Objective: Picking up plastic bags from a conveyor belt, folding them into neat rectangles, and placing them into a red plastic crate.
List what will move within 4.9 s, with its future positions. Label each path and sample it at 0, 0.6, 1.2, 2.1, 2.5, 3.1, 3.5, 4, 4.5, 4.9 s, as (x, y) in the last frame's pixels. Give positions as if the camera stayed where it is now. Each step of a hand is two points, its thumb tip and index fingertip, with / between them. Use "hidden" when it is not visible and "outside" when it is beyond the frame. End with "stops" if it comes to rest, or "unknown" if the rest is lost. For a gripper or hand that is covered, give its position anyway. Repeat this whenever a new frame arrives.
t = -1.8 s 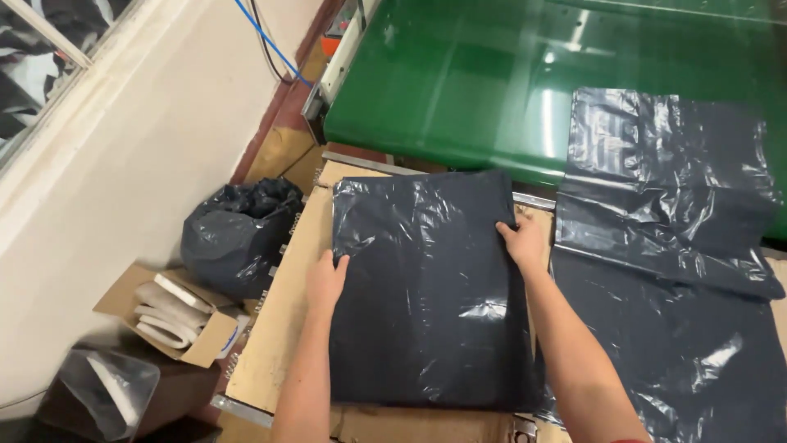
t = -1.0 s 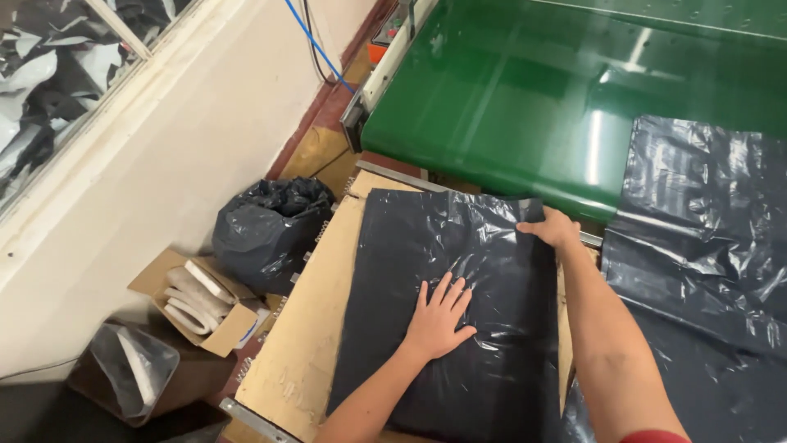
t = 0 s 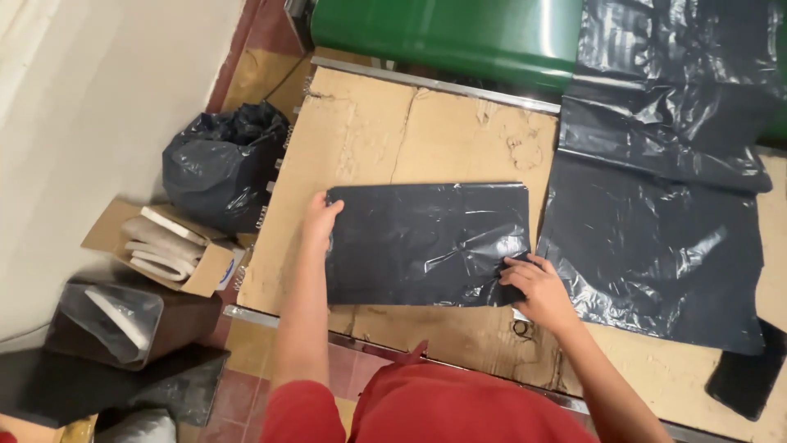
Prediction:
black plastic bag: (427, 244) (423, 245) (421, 245) (421, 240) (418, 254) (421, 260) (359, 266) (366, 262) stops
black plastic bag: (664, 166) (664, 166) (664, 166) (664, 166) (664, 166) (664, 166) (664, 166) (650, 166) (661, 161) (650, 208)
left hand: (342, 201)/(333, 192) (433, 308)/(428, 284) (439, 285)/(430, 284) (375, 263)/(348, 223) (389, 336)/(376, 333) (353, 247)/(349, 241) (434, 244)/(441, 224) (560, 249)/(589, 233) (568, 243)/(601, 238) (630, 289)/(657, 305)
right hand: (506, 302)/(503, 284) (488, 286)/(477, 260) (463, 274)/(460, 261) (462, 211)/(490, 177) (391, 347)/(391, 310) (478, 293)/(483, 289) (564, 298)/(602, 276) (604, 276)/(607, 281) (627, 287)/(629, 288) (622, 339)/(619, 330)

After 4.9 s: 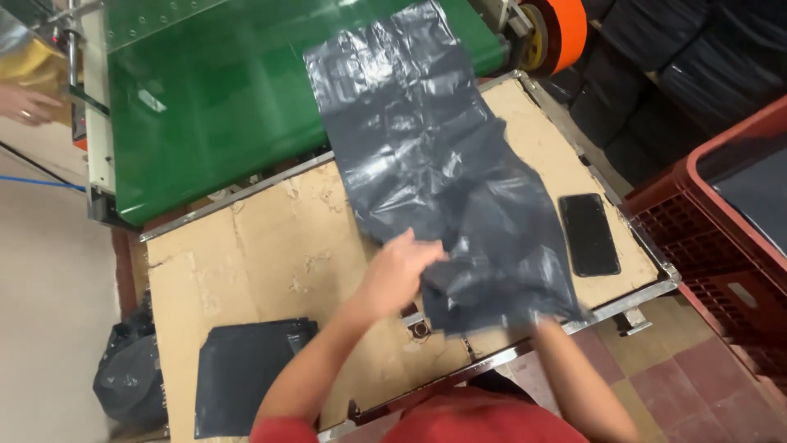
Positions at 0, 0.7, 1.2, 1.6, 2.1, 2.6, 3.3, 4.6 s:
black plastic bag: (445, 178) (434, 235) (433, 240) (429, 243) (430, 246) (445, 280) (446, 281) (468, 287)
left hand: (419, 265)/(443, 263) (325, 205)/(341, 207) (353, 218)/(333, 224) (345, 221)/(330, 217) (366, 218)/(393, 224) (353, 262)/(356, 257) (408, 299)/(379, 270) (414, 285)/(393, 282)
right hand: (484, 290)/(480, 284) (495, 180)/(494, 173) (480, 187)/(496, 177) (466, 173)/(490, 158) (436, 166)/(445, 158) (536, 290)/(527, 286) (461, 262)/(471, 224) (502, 312)/(508, 311)

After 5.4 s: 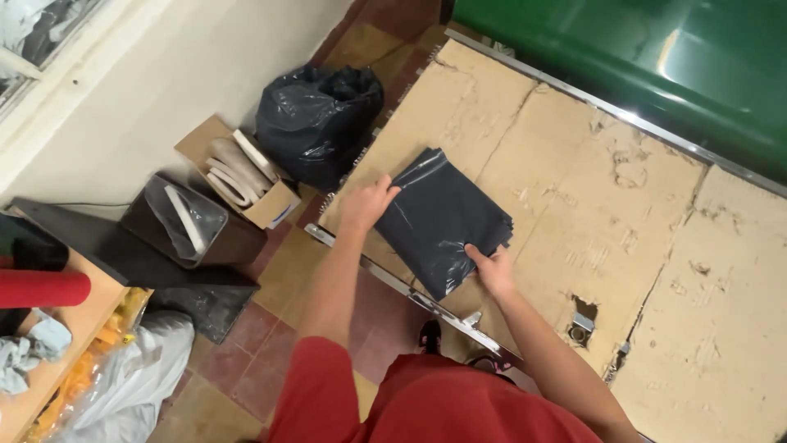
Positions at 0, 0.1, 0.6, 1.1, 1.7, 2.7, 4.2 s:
black plastic bag: (440, 225) (440, 227) (442, 232) (617, 345) hidden hidden hidden
black plastic bag: (443, 221) (443, 223) (446, 230) (626, 338) outside outside outside
left hand: (399, 190)/(382, 188) (400, 190)/(382, 189) (430, 194)/(412, 180) (628, 331)/(646, 336) outside outside outside
right hand: (467, 245)/(475, 237) (465, 246)/(472, 240) (488, 255)/(520, 236) (646, 373)/(652, 331) outside outside outside

